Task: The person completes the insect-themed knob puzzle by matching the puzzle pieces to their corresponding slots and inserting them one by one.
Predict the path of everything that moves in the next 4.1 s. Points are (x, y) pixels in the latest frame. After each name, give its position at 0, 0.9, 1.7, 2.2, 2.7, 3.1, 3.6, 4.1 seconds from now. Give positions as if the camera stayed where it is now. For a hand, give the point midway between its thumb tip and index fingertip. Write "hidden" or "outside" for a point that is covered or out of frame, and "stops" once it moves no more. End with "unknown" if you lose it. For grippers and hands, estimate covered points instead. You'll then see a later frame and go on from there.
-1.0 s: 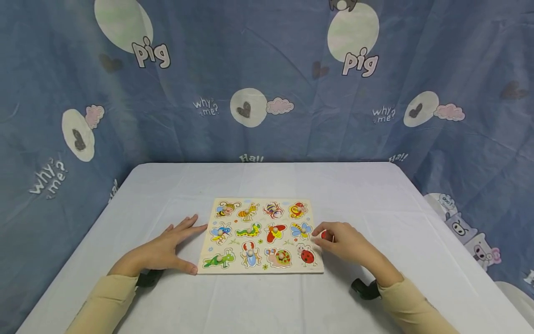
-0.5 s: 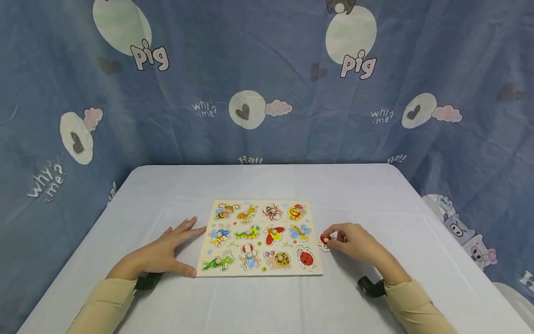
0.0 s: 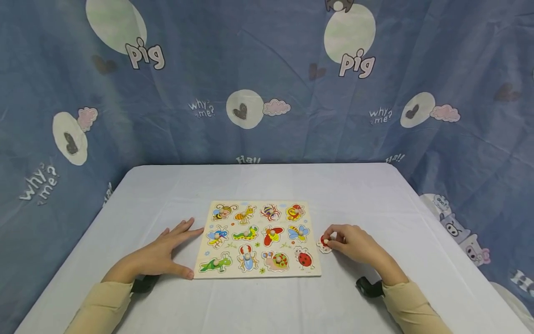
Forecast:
red ladybug puzzle piece: (325, 243) (332, 239) (334, 239) (336, 239) (332, 240) (327, 241) (319, 248) (309, 255)
right hand: (317, 242) (326, 238) (326, 238) (327, 237) (324, 237) (318, 239) (310, 246) (300, 251)

